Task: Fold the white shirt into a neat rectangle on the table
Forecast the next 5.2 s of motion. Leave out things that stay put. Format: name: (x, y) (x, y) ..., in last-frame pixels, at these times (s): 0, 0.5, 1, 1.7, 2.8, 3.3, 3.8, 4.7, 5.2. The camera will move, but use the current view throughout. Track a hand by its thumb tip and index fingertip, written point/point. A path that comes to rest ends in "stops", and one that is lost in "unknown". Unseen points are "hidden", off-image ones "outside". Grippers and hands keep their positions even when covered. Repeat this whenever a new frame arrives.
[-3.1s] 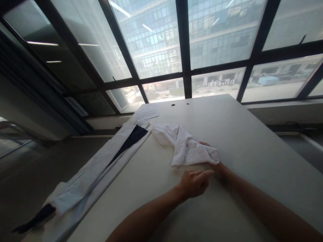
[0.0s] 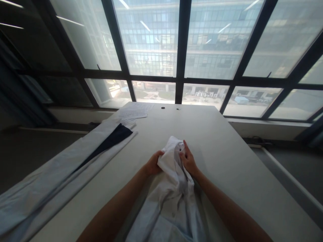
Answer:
white button-up shirt: (171, 188) (173, 190) (176, 186) (186, 171) (182, 174) (187, 174) (183, 177) (183, 177) (181, 179)
left hand: (166, 154)/(172, 155) (166, 150)/(167, 150) (170, 155)/(173, 151) (174, 159)/(176, 154) (150, 156)/(153, 147) (164, 164)/(169, 158) (163, 160)/(166, 155) (167, 148)/(165, 141) (157, 137)/(158, 133)
right hand: (180, 152)/(183, 140) (182, 152)/(180, 142) (184, 152)/(184, 147) (196, 139)/(196, 135) (218, 160)/(216, 152) (221, 155)/(221, 150) (201, 159)/(203, 151) (202, 164)/(202, 155) (203, 147)/(202, 143)

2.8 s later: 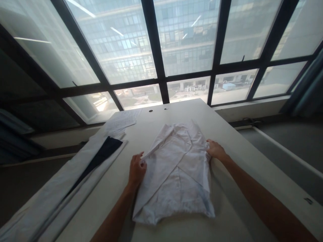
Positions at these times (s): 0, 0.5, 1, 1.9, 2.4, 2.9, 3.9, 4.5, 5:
left hand: (143, 163)/(144, 153) (159, 166)/(163, 159) (157, 163)/(159, 157) (160, 150)/(157, 144) (148, 142)/(149, 137) (158, 144)/(155, 140) (168, 129)/(167, 129) (174, 136)/(175, 132) (169, 147)/(173, 140)
right hand: (209, 149)/(207, 142) (211, 144)/(211, 139) (194, 152)/(194, 144) (195, 157)/(194, 148) (194, 141)/(192, 136) (190, 137)/(191, 131) (188, 132)/(190, 127) (188, 132)/(190, 127) (189, 127)/(190, 123)

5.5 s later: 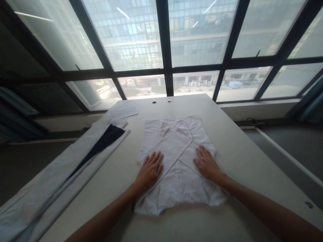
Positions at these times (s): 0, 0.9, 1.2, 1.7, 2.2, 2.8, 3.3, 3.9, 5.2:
white button-up shirt: (178, 160) (178, 146) (177, 146) (176, 146) (176, 146) (174, 146) (178, 145) (179, 145) (179, 148)
left hand: (162, 166)/(164, 156) (151, 146)/(150, 140) (152, 143)/(152, 138) (152, 143)/(154, 140) (141, 138)/(140, 134) (140, 134)/(139, 127) (159, 148)/(160, 142) (159, 148)/(160, 142) (178, 161)/(183, 155)
right hand: (195, 160)/(196, 150) (199, 146)/(200, 138) (193, 136)/(192, 132) (180, 128)/(183, 125) (141, 166)/(135, 161) (161, 142)/(162, 139) (201, 124)/(197, 122) (256, 128)/(252, 130) (183, 152)/(180, 144)

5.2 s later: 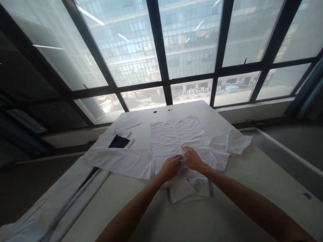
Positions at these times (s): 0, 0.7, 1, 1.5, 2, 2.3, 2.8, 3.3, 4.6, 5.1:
left hand: (181, 164)/(185, 158) (184, 165)/(183, 155) (184, 167)/(183, 156) (184, 160)/(186, 149) (184, 159)/(186, 150) (184, 160)/(187, 150) (184, 159)/(187, 150) (184, 157)/(186, 151) (182, 158)/(182, 150) (180, 158)/(180, 150)
right hand: (185, 155)/(182, 148) (201, 148)/(205, 140) (202, 149)/(204, 141) (187, 155)/(183, 148) (187, 155)/(184, 148) (187, 155)/(184, 148) (187, 155)/(184, 148) (187, 155)/(185, 147) (196, 149)/(197, 142) (182, 157)/(179, 149)

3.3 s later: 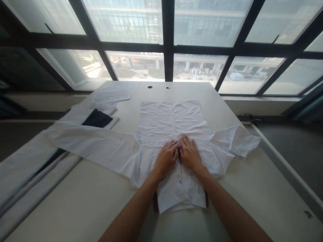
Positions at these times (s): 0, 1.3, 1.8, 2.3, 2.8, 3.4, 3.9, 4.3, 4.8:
left hand: (178, 151)/(181, 144) (176, 151)/(176, 141) (173, 151)/(174, 141) (173, 150)/(173, 141) (173, 150)/(173, 141) (177, 152)/(181, 142) (180, 155)/(182, 145) (178, 155)/(182, 146) (179, 155)/(177, 143)
right hand: (181, 148)/(180, 138) (193, 143)/(195, 134) (176, 151)/(173, 140) (195, 141)/(197, 133) (175, 150)/(175, 139) (184, 145)/(185, 135) stops

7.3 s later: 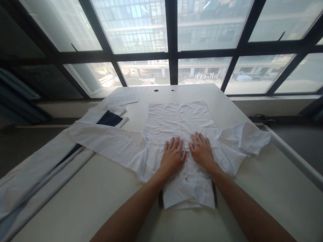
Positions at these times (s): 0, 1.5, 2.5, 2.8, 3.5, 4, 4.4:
white button-up shirt: (184, 144) (184, 144) (182, 144) (183, 145) (184, 147) (183, 151) (184, 152)
left hand: (185, 151)/(183, 140) (186, 154)/(183, 143) (182, 148)/(188, 142) (178, 156)/(180, 145) (178, 158)/(180, 147) (178, 161)/(181, 149) (179, 161)/(181, 148)
right hand: (190, 143)/(191, 134) (190, 145)/(191, 136) (186, 147)/(182, 138) (183, 149)/(182, 140) (183, 151)/(182, 141) (184, 154)/(182, 144) (182, 155)/(181, 143)

